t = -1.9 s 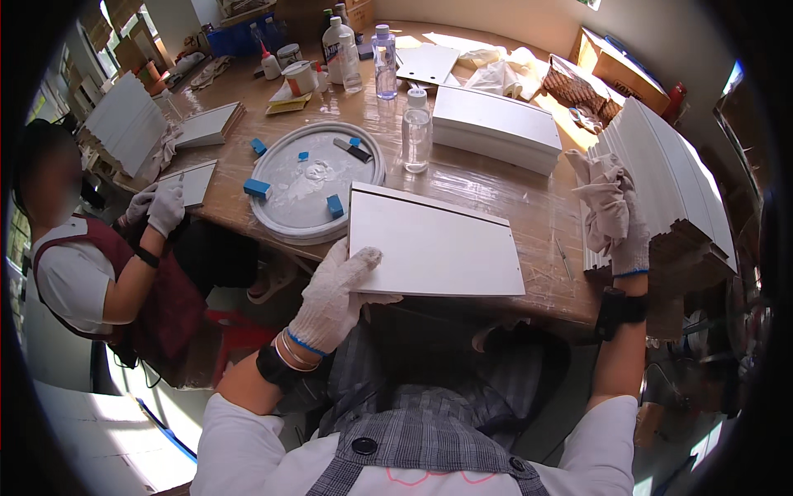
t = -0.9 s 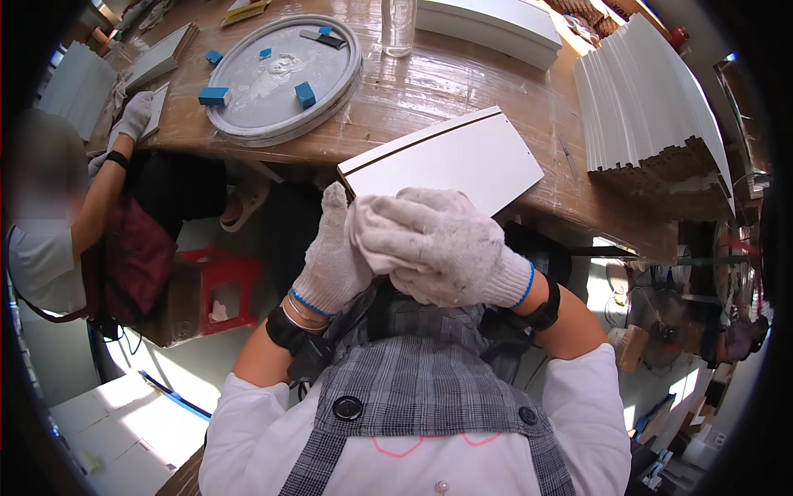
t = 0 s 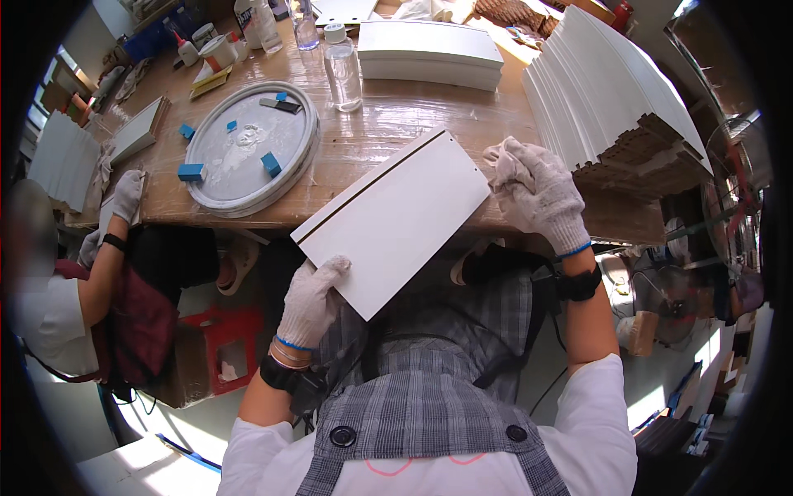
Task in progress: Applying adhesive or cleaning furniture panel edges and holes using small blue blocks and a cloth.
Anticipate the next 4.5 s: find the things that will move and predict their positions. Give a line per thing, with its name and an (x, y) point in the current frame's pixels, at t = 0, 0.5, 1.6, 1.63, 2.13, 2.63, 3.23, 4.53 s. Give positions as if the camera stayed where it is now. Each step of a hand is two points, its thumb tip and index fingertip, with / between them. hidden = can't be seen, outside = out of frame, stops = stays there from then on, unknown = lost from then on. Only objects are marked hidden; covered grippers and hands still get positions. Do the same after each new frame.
white furniture panel with groove and holes: (390, 223) (393, 228) (384, 242) (384, 243) (387, 236) (381, 228) (383, 228) (334, 269)
beige cloth: (511, 174) (453, 155) (450, 174) (446, 185) (358, 282) (328, 303) (342, 290) (451, 123)
left hand: (338, 258)/(348, 246) (350, 280)/(348, 244) (326, 285)/(324, 244) (318, 282)/(324, 245) (323, 289)/(348, 260) (289, 252)/(336, 227) (312, 258)/(333, 241) (291, 333)/(297, 309)
right hand: (512, 190)/(511, 153) (464, 148)/(458, 108) (443, 168)/(432, 131) (436, 176)/(425, 140) (355, 273)/(318, 256) (356, 321)/(311, 290) (349, 331)/(323, 282) (417, 117)/(421, 84)

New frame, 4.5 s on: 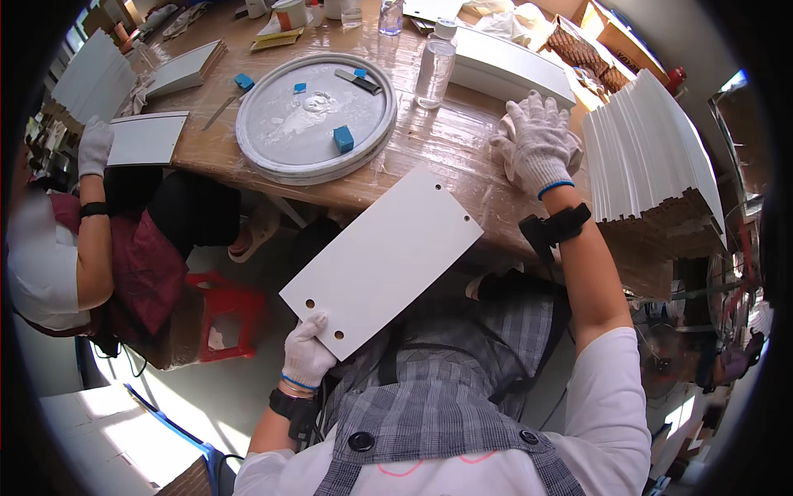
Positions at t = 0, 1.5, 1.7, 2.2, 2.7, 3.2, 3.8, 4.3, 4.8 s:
small blue block: (343, 139) (500, 216) (508, 212) (500, 220) (500, 249) (492, 251) (491, 251) (496, 249) (501, 265)
left hand: (322, 317)/(331, 293) (317, 314)/(330, 295) (317, 315)/(330, 294) (310, 317)/(323, 296) (302, 309)/(316, 296) unknown
right hand: (502, 134)/(514, 105) (515, 223)/(500, 201) (530, 210)/(509, 196) (520, 215)/(503, 206) (507, 256)/(509, 229) (499, 259)/(500, 230) (496, 266)/(495, 235) (500, 265)/(501, 233) (505, 276)/(498, 243)

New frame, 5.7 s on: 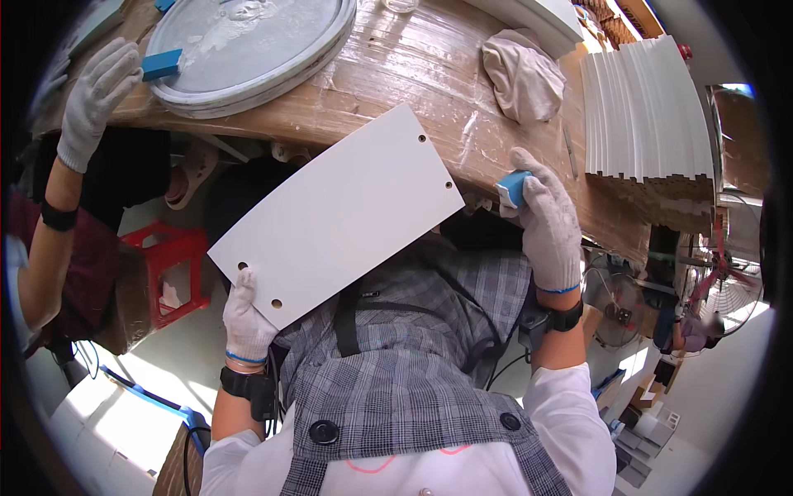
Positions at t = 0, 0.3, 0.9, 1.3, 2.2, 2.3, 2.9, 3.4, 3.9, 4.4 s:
white furniture panel with groove and holes: (337, 216) (338, 213) (340, 219) (340, 218) (341, 220) (337, 223) (334, 229) (389, 240) (358, 221) (355, 217)
small blue block: (514, 188) (507, 166) (440, 90) (423, 90) (423, 88) (406, 96) (496, 117) (580, 210) (543, 219) (344, 191)
left hand: (243, 272)/(258, 248) (248, 271)/(259, 248) (251, 274)/(263, 249) (251, 274)/(265, 250) (252, 276)/(264, 251) (251, 275)/(261, 251) (263, 270)/(279, 249) (316, 325)/(330, 304) (289, 283)/(208, 256) (263, 295)/(282, 265)
right hand: (531, 182)/(515, 161) (533, 158)/(501, 141) (454, 90)/(444, 65) (439, 95)/(421, 65) (440, 100)/(414, 65) (428, 107)/(402, 75) (519, 116)/(501, 86) (603, 218)/(582, 182) (569, 220)/(545, 193) (373, 177)/(339, 155)

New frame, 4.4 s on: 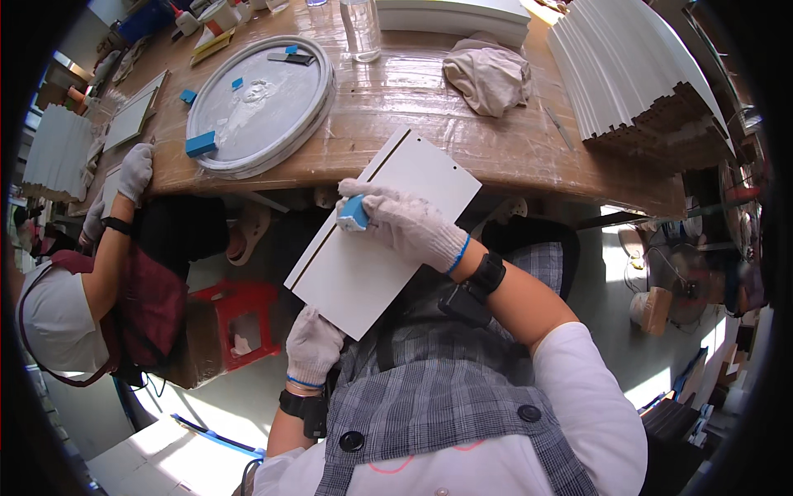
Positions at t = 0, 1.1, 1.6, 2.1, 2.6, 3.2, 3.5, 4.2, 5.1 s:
white furniture panel with groove and holes: (378, 238) (383, 245) (386, 248) (386, 247) (388, 247) (388, 246) (384, 244) (381, 242) (356, 264)
small blue block: (353, 213) (449, 135) (430, 143) (429, 139) (426, 135) (429, 141) (488, 141) (465, 109) (542, 169)
left hand: (308, 311)/(323, 287) (318, 305)/(331, 289) (322, 311)/(327, 292) (323, 308)/(327, 290) (324, 310)/(326, 292) (323, 309)/(327, 290) (318, 303)/(328, 285) (320, 301)/(329, 283) (308, 303)/(329, 272)
right hand: (370, 196)/(345, 188) (457, 135)/(451, 113) (436, 144)/(427, 121) (437, 142)/(429, 118) (435, 145)/(418, 116) (441, 152)/(425, 125) (495, 144)/(490, 120) (485, 106)/(473, 90) (564, 170)/(537, 150)

